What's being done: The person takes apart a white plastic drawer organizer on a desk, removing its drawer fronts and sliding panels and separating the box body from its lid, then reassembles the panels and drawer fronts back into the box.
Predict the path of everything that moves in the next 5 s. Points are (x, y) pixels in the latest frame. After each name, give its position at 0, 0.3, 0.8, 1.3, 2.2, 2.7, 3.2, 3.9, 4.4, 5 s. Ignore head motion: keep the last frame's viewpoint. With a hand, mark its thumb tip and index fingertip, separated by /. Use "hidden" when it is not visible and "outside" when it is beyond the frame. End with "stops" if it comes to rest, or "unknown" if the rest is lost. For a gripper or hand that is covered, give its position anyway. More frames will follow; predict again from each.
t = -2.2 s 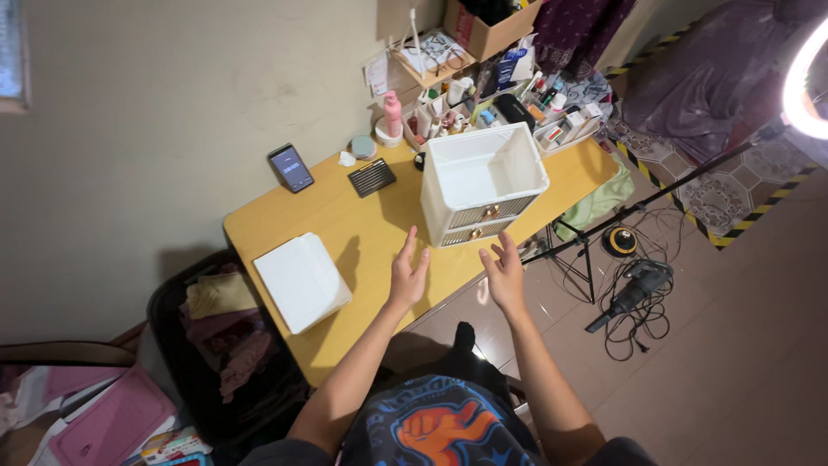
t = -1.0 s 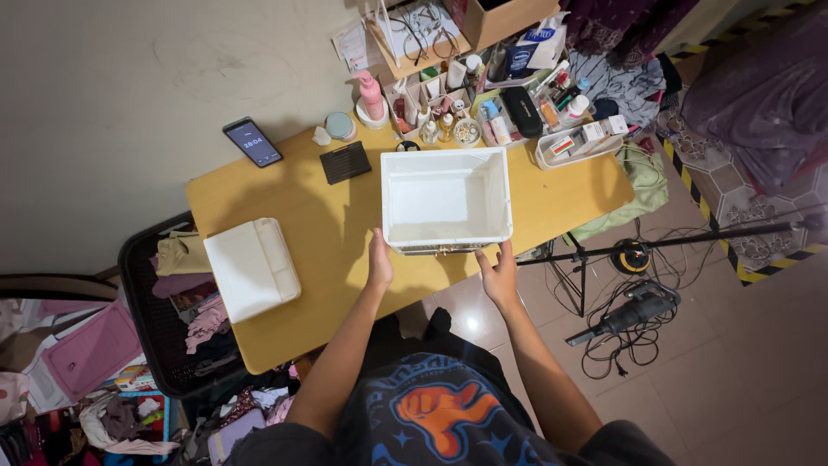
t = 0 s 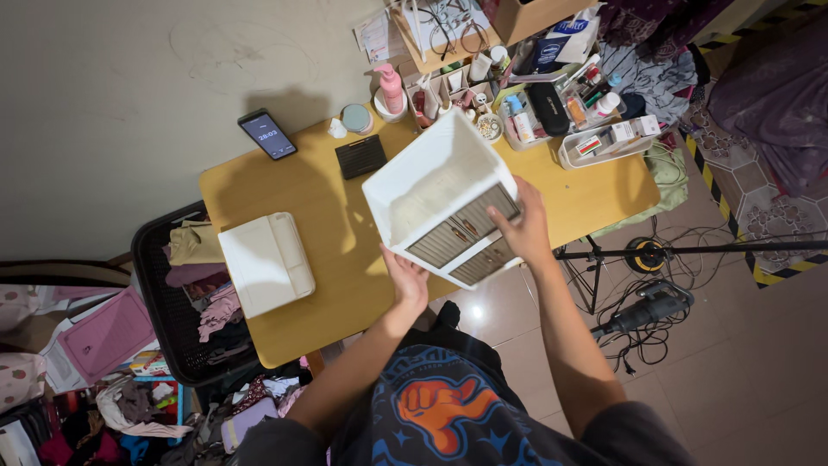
white plastic organizer box: (446, 201) (466, 216) (469, 212) (475, 215) (462, 221) (476, 221) (485, 219) stops
ribbed translucent door panel: (484, 212) (451, 188) (431, 188) (432, 193) (434, 196) (434, 196) (434, 196) (434, 196) (441, 193) (441, 197)
left hand: (381, 251)/(404, 237) (381, 257)/(413, 249) (405, 256)/(438, 238) (418, 256)/(446, 249) (394, 246)/(391, 239) (408, 256)/(410, 251) (410, 216)/(414, 216) (412, 196)/(422, 198) (414, 198)/(418, 201) (410, 203)/(417, 203)
right hand: (491, 211)/(507, 177) (457, 192)/(467, 155) (434, 190)/(435, 161) (433, 194)/(433, 167) (452, 269)/(462, 240) (449, 233)/(448, 217) (448, 221)/(447, 216) (447, 204)/(465, 185) (464, 211)/(465, 187) (469, 199)/(455, 185)

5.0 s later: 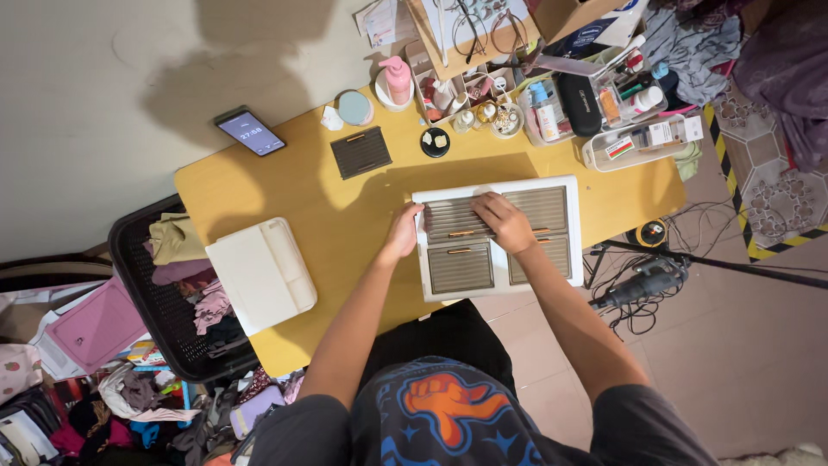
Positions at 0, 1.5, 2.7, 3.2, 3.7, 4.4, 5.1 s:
ribbed translucent door panel: (458, 217) (460, 219) (460, 217) (457, 213) (451, 215) (455, 243) (407, 282)
left hand: (419, 206)/(427, 205) (427, 205)/(431, 210) (425, 200)/(430, 208) (431, 206)/(426, 215) (421, 210)/(425, 215) (424, 252)/(418, 235) (386, 315)/(370, 287)
right hand: (487, 219)/(473, 204) (487, 215)/(479, 204) (483, 214)/(476, 203) (487, 217)/(475, 200) (488, 225)/(485, 212) (492, 254)/(492, 239) (444, 292)/(444, 272)

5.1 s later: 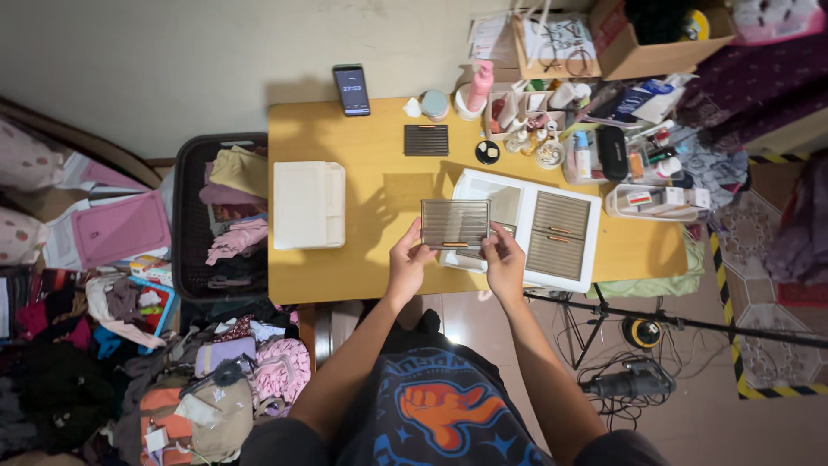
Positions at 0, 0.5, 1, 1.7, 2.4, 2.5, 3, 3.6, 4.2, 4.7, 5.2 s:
ribbed translucent door panel: (454, 224) (412, 198) (399, 181) (385, 148) (391, 142) stops
left hand: (427, 246)/(420, 219) (381, 218)/(374, 195) (370, 195)/(366, 179) (363, 156)/(361, 144) (367, 149)/(361, 138) (367, 148)/(360, 139) (389, 153)/(383, 145) (441, 168)/(442, 155) (492, 214)/(492, 206) (492, 238)/(488, 220) (487, 244)/(482, 221)
right hand: (486, 241)/(490, 224) (431, 218)/(439, 202) (415, 188)/(421, 186) (401, 162)/(410, 148) (400, 159)/(410, 146) (401, 159)/(409, 146) (416, 168)/(428, 159) (461, 183)/(477, 172) (524, 231)/(537, 220) (523, 254)/(539, 234) (509, 259)/(523, 236)

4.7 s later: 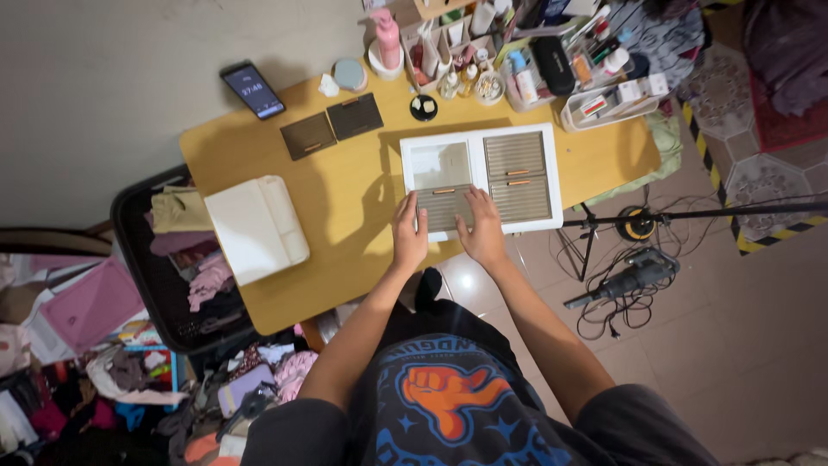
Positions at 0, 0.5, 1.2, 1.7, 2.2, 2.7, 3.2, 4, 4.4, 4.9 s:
ribbed translucent door panel: (444, 208) (444, 208) (445, 204) (456, 216) (457, 222) (458, 222) (458, 221) (461, 208) (461, 200) (405, 195)
left hand: (423, 210)/(414, 193) (423, 216)/(410, 194) (421, 224)/(426, 222) (424, 230)/(430, 221) (423, 233)/(427, 223) (422, 234)/(426, 225) (421, 233)/(425, 225) (420, 215)/(411, 200) (409, 211)/(413, 200) (357, 240)/(354, 223)
right hand: (458, 218)/(467, 192) (449, 225)/(456, 197) (452, 207)/(455, 181) (466, 215)/(476, 208) (468, 225)/(481, 231) (469, 225)/(483, 232) (469, 225)/(484, 234) (467, 219)/(479, 230) (466, 220)/(473, 224) (435, 216)/(441, 199)

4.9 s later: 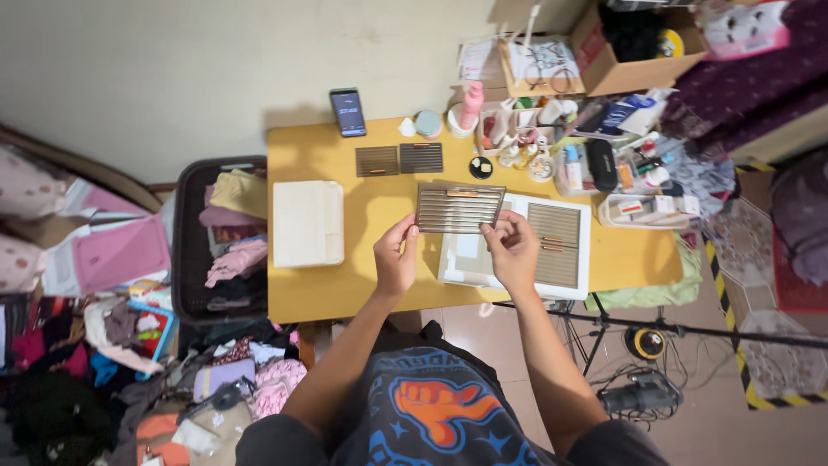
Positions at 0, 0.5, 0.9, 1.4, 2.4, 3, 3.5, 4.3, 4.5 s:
ribbed translucent door panel: (459, 208) (409, 200) (394, 187) (385, 181) (380, 163) (391, 156) stops
left hand: (414, 228)/(414, 215) (361, 219)/(358, 201) (346, 197)/(344, 182) (355, 189)/(352, 182) (357, 170)/(354, 163) (359, 166)/(348, 162) (375, 172)/(369, 165) (448, 214)/(452, 205) (464, 232)/(466, 220)
right hand: (485, 227)/(493, 214) (424, 211)/(431, 195) (402, 195)/(410, 180) (394, 183)/(402, 169) (380, 175)/(390, 161) (380, 174)/(390, 156) (388, 190)/(403, 166) (480, 244)/(516, 229) (504, 264)/(542, 252)

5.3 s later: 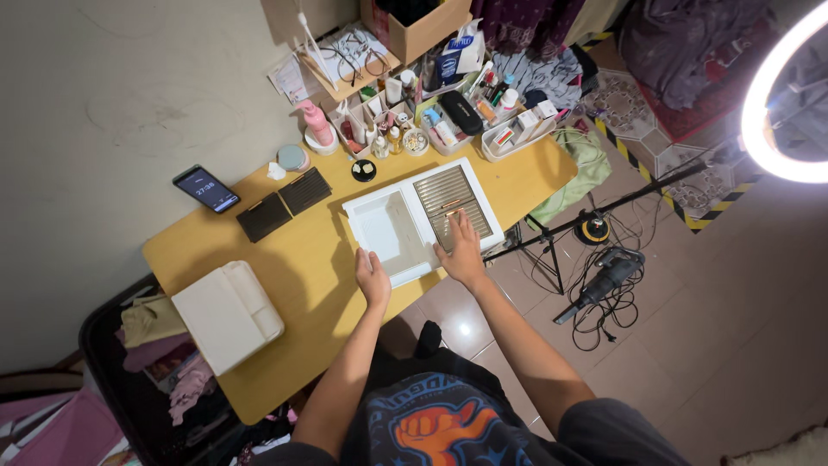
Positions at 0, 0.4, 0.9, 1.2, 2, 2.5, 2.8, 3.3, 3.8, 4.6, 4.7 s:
white plastic organizer box: (422, 223) (424, 220) (426, 219) (427, 216) (418, 208) (414, 186) (423, 181) (430, 190) (430, 200) (429, 211) (431, 210)
left hand: (372, 254)/(361, 248) (378, 254)/(359, 245) (379, 256)/(368, 241) (383, 257)/(363, 241) (373, 224)/(368, 198) (407, 194)/(415, 166) (427, 203)/(443, 173) (420, 246)/(443, 222) (408, 241)/(395, 214) (372, 230)/(368, 211) (373, 228)/(368, 209)
right hand: (436, 247)/(452, 216) (434, 247)/(449, 219) (432, 244)/(448, 215) (461, 218)/(484, 192) (476, 224)/(485, 227) (460, 238)/(457, 238) (453, 237)/(448, 240) (498, 217)/(487, 217) (487, 213)/(491, 202) (476, 236)/(486, 222) (473, 234)/(494, 216)

